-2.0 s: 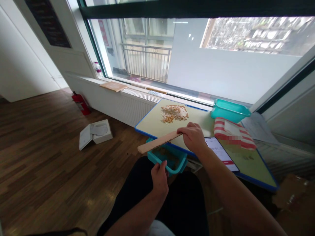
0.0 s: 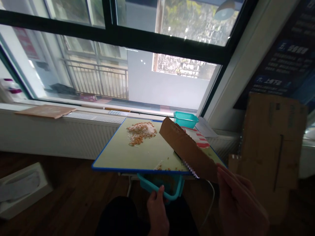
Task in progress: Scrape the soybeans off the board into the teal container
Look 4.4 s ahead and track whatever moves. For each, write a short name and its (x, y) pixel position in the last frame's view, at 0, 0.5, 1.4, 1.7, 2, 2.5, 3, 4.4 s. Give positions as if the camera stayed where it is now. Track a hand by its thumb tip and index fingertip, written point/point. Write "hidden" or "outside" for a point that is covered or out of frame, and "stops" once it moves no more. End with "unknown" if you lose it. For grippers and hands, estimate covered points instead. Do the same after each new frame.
brown cardboard strip: (190, 150) (177, 152) (172, 152) (172, 153) (170, 154) (161, 155) (156, 161) (135, 160)
teal plastic container: (160, 184) (156, 187) (155, 188) (155, 192) (157, 193) (153, 192) (148, 192) (134, 189)
left hand: (163, 185)/(163, 189) (158, 189)/(158, 196) (157, 195)/(158, 201) (157, 197)/(158, 206) (157, 199)/(159, 207) (153, 196)/(154, 207) (148, 196)/(150, 206) (133, 194)/(134, 202)
right hand: (218, 180)/(217, 169) (196, 159)/(190, 161) (183, 166)/(182, 160) (183, 166)/(182, 162) (181, 168)/(180, 164) (173, 172)/(172, 167) (166, 177)/(165, 172) (152, 162)/(148, 155)

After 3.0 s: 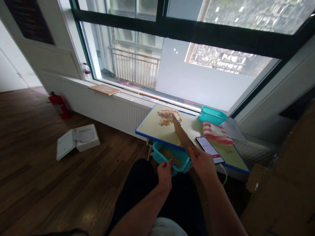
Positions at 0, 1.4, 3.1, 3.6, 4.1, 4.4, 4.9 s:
brown cardboard strip: (183, 137) (167, 133) (175, 106) (162, 110) (161, 113) (161, 113) (162, 116)
teal plastic container: (171, 157) (162, 152) (161, 154) (164, 154) (167, 154) (163, 153) (158, 151)
left hand: (171, 159)/(171, 166) (162, 154)/(161, 160) (161, 156)/(161, 162) unknown
right hand: (190, 148)/(189, 147) (179, 137)/(176, 133) (181, 112)/(181, 109) (174, 115)/(171, 112) (172, 117)/(169, 114) (172, 117)/(169, 115) (176, 119)/(173, 117)

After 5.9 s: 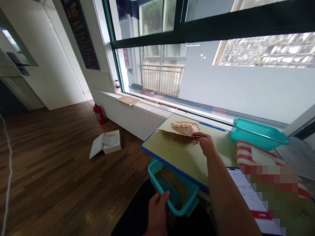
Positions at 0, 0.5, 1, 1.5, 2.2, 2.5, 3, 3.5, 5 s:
brown cardboard strip: (177, 134) (177, 137) (177, 139) (179, 144) (182, 138) (187, 128) (173, 130) (162, 132) (170, 159)
teal plastic container: (173, 187) (176, 192) (179, 192) (173, 185) (172, 185) (174, 185) (167, 186) (163, 183) (172, 188)
pile of soybeans: (185, 132) (184, 134) (184, 135) (184, 139) (185, 140) stops
left hand: (168, 190)/(168, 198) (171, 195)/(171, 205) (172, 197)/(171, 205) (168, 188)/(168, 197) (168, 189)/(168, 198) (169, 189)/(170, 197) (162, 185)/(163, 194) (157, 185)/(158, 194) (167, 188)/(165, 196)
right hand: (195, 138)/(192, 135) (198, 140)/(194, 137) (199, 141)/(196, 138) (201, 144)/(197, 140) (204, 140)/(202, 136) (208, 136)/(209, 131) unknown

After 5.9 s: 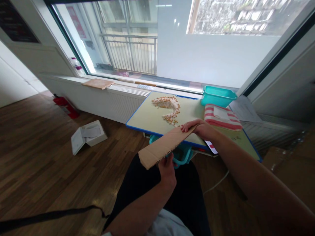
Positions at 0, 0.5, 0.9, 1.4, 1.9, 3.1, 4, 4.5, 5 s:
brown cardboard strip: (165, 145) (178, 124) (207, 132) (200, 130) (197, 127) (192, 126) (191, 125) (187, 126) (177, 126)
teal plastic container: (175, 153) (173, 150) (172, 151) (170, 150) (169, 152) (167, 151) (164, 150) (168, 152) (167, 150)
left hand: (172, 153)/(171, 157) (174, 153)/(174, 159) (173, 155)/(172, 162) (172, 154)/(171, 162) (171, 156)/(170, 163) (168, 154)/(167, 161) (165, 153)/(164, 159) (170, 155)/(171, 162) (170, 153)/(172, 159)
right hand: (189, 131)/(186, 131) (206, 126)/(204, 122) (222, 153)/(224, 143) (211, 147)/(212, 137) (212, 145)/(211, 136) (204, 141)/(204, 133) (203, 140)/(203, 132) (196, 141)/(197, 132) (184, 142)/(185, 133)

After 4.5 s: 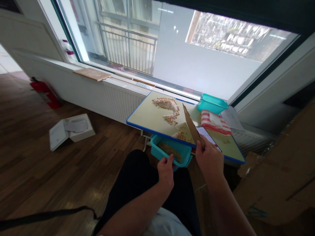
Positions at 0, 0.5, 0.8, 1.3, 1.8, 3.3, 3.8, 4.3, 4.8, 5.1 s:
brown cardboard strip: (192, 128) (183, 127) (177, 127) (174, 126) (159, 100) (148, 113) (157, 114) (165, 119) (166, 120) (167, 122)
teal plastic container: (171, 151) (169, 149) (165, 147) (160, 145) (155, 142) (156, 142) (165, 145) (172, 148) (163, 146) (163, 146)
left hand: (173, 154)/(172, 161) (172, 152)/(172, 158) (170, 150)/(170, 156) (164, 147)/(165, 153) (157, 144)/(158, 150) (155, 144)/(156, 150) (165, 145)/(164, 151) (171, 146)/(170, 152) (162, 147)/(161, 152) (163, 147)/(162, 151)
right hand: (200, 142)/(200, 134) (190, 143)/(190, 134) (183, 145)/(183, 135) (180, 141)/(182, 133) (176, 105)/(174, 101) (164, 106)/(160, 105) (174, 106)/(170, 105) (181, 109)/(179, 109) (183, 111)/(181, 110) (184, 112)/(183, 112)

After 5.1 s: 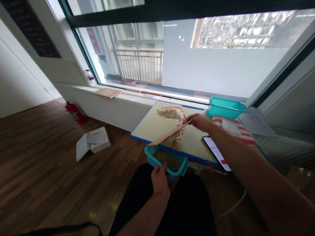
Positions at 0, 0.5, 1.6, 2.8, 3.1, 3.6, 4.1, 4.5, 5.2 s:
brown cardboard strip: (170, 134) (174, 141) (181, 157) (203, 136) (202, 135) (200, 135) (197, 136) (188, 137) (170, 136)
teal plastic container: (166, 161) (175, 164) (189, 171) (177, 166) (178, 166) (178, 166) (177, 164) (174, 163) (162, 159)
left hand: (166, 162)/(165, 167) (177, 166)/(177, 173) (188, 170)/(186, 173) (178, 171)/(179, 179) (180, 171)/(179, 179) (181, 171)/(181, 178) (180, 169)/(181, 174) (177, 168)/(177, 176) (165, 160)/(165, 169)
right hand: (188, 122)/(186, 121) (196, 129)/(192, 127) (210, 143)/(203, 142) (218, 157)/(220, 149) (215, 152)/(217, 144) (213, 148)/(215, 141) (208, 151)/(210, 143) (197, 153)/(198, 144) (177, 151)/(180, 142)

